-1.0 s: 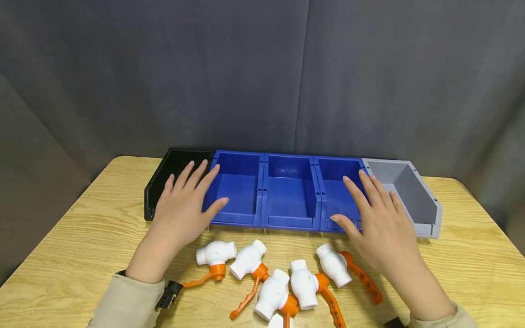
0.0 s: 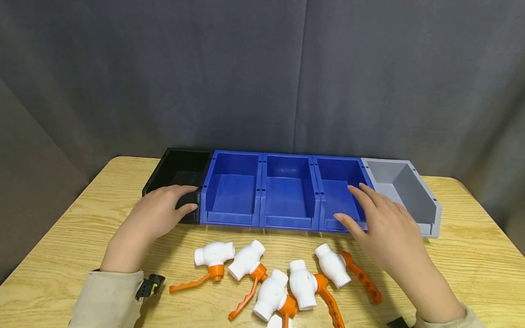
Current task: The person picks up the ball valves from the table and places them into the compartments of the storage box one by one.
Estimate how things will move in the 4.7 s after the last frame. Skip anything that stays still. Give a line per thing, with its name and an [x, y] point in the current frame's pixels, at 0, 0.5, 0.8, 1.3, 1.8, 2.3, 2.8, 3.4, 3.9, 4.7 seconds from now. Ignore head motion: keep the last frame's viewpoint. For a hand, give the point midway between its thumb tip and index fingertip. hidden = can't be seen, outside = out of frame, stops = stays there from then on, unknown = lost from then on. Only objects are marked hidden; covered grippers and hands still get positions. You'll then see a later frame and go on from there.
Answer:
white ball valve with orange handle: [336, 265] [336, 265] [336, 265] [336, 265] [336, 265] [336, 265] [336, 265] [336, 265] [336, 267] [344, 257]
left hand: [201, 195] [197, 199] [195, 206] [192, 210] stops
right hand: [339, 200] [339, 205] [340, 206] [340, 210] [338, 221] [329, 237] [320, 256] [322, 266] [323, 266] [330, 254]

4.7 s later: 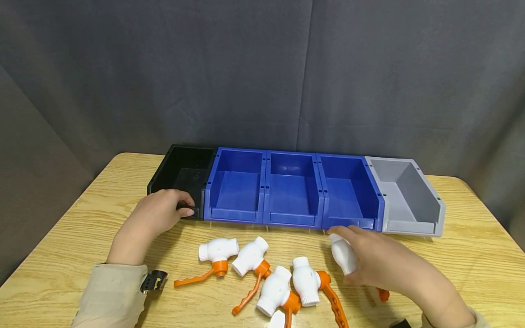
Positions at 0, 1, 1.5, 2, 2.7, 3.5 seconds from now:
white ball valve with orange handle: [347, 255] [391, 223] [403, 205] [409, 193] [413, 186] [407, 177]
right hand: [333, 252] [372, 222] [386, 201] [393, 190] [399, 185] [391, 177]

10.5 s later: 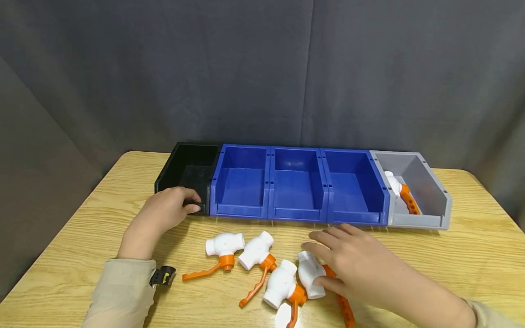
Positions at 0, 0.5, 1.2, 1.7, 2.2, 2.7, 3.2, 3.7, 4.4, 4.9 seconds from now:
white ball valve with orange handle: [314, 274] [314, 274] [314, 274] [312, 277] [312, 277] [315, 278] [319, 272] [328, 259] [343, 229] [351, 208]
right hand: [307, 259] [299, 261] [296, 272] [296, 274] [297, 274] [299, 276] [303, 270] [312, 257] [324, 231] [333, 213]

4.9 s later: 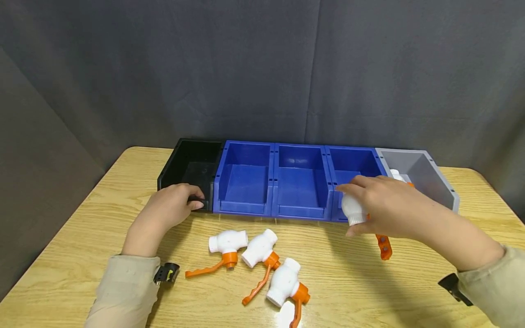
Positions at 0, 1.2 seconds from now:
white ball valve with orange handle: [356, 207] [366, 178]
right hand: [338, 211] [347, 184]

